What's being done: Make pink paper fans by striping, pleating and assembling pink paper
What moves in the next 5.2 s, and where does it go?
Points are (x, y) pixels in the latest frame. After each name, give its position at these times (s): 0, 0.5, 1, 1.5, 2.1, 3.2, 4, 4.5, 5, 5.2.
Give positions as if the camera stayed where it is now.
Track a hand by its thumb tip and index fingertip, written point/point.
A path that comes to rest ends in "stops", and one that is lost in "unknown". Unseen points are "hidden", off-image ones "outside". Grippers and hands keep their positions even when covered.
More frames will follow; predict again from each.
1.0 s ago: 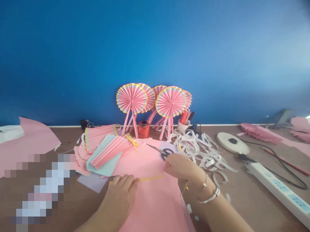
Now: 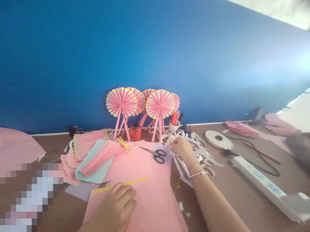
pink paper sheet with yellow stripe: (131, 213) (124, 216) (125, 215) (126, 212) (129, 211) (130, 212) (131, 209) (131, 208) stops
small yellow paper scrap: hidden hidden (148, 175) (148, 173) (149, 174) hidden hidden hidden hidden (181, 144)
left hand: (130, 209)/(137, 207) (127, 208)/(136, 201) (136, 198)/(139, 201) (138, 197)/(140, 198) (137, 196)/(141, 196) (139, 197)/(145, 192) (133, 180)/(135, 183) (132, 179)/(135, 186) (134, 178)/(137, 183) (134, 178)/(138, 180)
right hand: (175, 145)/(173, 147) (153, 170)/(144, 173) (154, 173)/(148, 175) (152, 174)/(145, 176) (153, 174)/(145, 176) (153, 175)/(146, 173) (150, 172)/(146, 174) (150, 173)/(146, 179) (166, 151)/(165, 145) (150, 167)/(150, 167)

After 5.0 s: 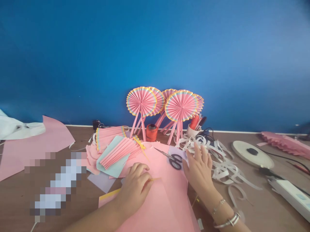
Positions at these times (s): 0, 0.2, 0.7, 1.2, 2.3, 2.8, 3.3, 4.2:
pink paper sheet with yellow stripe: (145, 209) (147, 209) (134, 204) (141, 212) (141, 206) stops
black-handled scissors: (170, 157) (170, 157) (170, 157) (170, 157) (172, 161) (174, 162) (182, 157) (165, 171)
light blue paper sheet: (113, 159) (113, 159) (113, 159) (116, 158) (132, 145) (148, 161) (148, 162) (136, 143)
left hand: (149, 179)/(151, 185) (149, 180)/(152, 183) (126, 150)/(127, 147) (110, 148)/(111, 144) (123, 142)/(122, 145) (139, 155)/(140, 151) (139, 155)/(140, 151) (125, 144)/(128, 141)
right hand: (185, 157)/(183, 151) (166, 172)/(166, 172) (165, 175)/(166, 177) (169, 175)/(165, 179) (186, 168)/(177, 158) (187, 170)/(177, 160) (187, 164)/(184, 154) (162, 178)/(158, 170)

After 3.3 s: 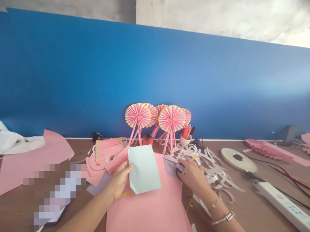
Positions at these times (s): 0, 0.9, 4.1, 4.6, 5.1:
black-handled scissors: (175, 165) (159, 176) (160, 175) stops
light blue paper sheet: (144, 169) (133, 152) hidden hidden hidden
left hand: (136, 163)/(137, 160) (124, 153)/(126, 151) unknown
right hand: (181, 171)/(177, 162) (157, 184)/(154, 177) (158, 182)/(155, 176) stops

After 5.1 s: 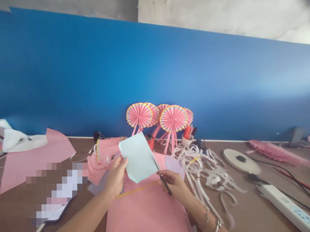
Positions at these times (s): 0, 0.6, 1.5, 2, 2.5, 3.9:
light blue paper sheet: hidden (141, 159) (144, 164) (145, 164) (146, 165) (149, 170)
right hand: (158, 182)/(156, 176) (158, 182)/(157, 177) (162, 183)/(158, 173) (164, 184)/(159, 178) (161, 181)/(159, 177) (161, 179)/(160, 176)

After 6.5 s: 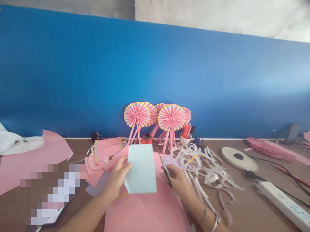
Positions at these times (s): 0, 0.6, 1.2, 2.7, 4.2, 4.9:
black-handled scissors: (165, 170) (154, 189) (172, 169) (175, 171) stops
light blue paper sheet: (141, 169) (107, 169) stops
thin light blue paper strip: hidden hidden (143, 169) (157, 191) (142, 195) (142, 192)
left hand: (133, 161)/(132, 159) (142, 172)/(142, 169) (139, 164)/(137, 170) (149, 195)/(150, 193) (124, 193)/(124, 199) (124, 192)/(124, 197)
right hand: (160, 174)/(161, 171) (163, 197)/(154, 195) (178, 173)/(177, 168) (163, 191)/(167, 197) (156, 190)/(151, 195) (159, 187)/(160, 195)

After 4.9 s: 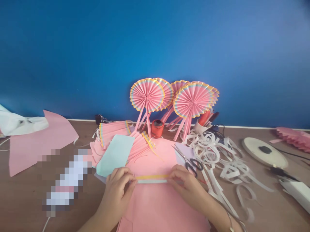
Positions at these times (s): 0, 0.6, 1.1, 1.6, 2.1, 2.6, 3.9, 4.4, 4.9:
pink paper sheet with yellow stripe: (152, 208) (152, 208) (152, 207) (151, 207) (151, 207) (151, 207) (160, 214) (161, 207) (160, 208)
thin light blue paper strip: (152, 182) (152, 180) (152, 179) (152, 180) (152, 180) (152, 179) (155, 180) (162, 179) (154, 181)
left hand: (133, 181)/(134, 185) (135, 181)/(134, 186) (134, 180)/(134, 185) (133, 180)/(133, 186) (134, 179)/(133, 185) (133, 179)/(132, 186) (163, 206)/(169, 182) (158, 206)/(166, 183) (161, 209)/(176, 194)
right hand: (171, 179)/(171, 186) (174, 177)/(177, 184) (175, 178)/(176, 183) (174, 178)/(175, 183) (173, 178)/(174, 184) (174, 178)/(174, 183) (173, 176)/(175, 182) (188, 167)/(189, 173) (184, 159)/(181, 161)

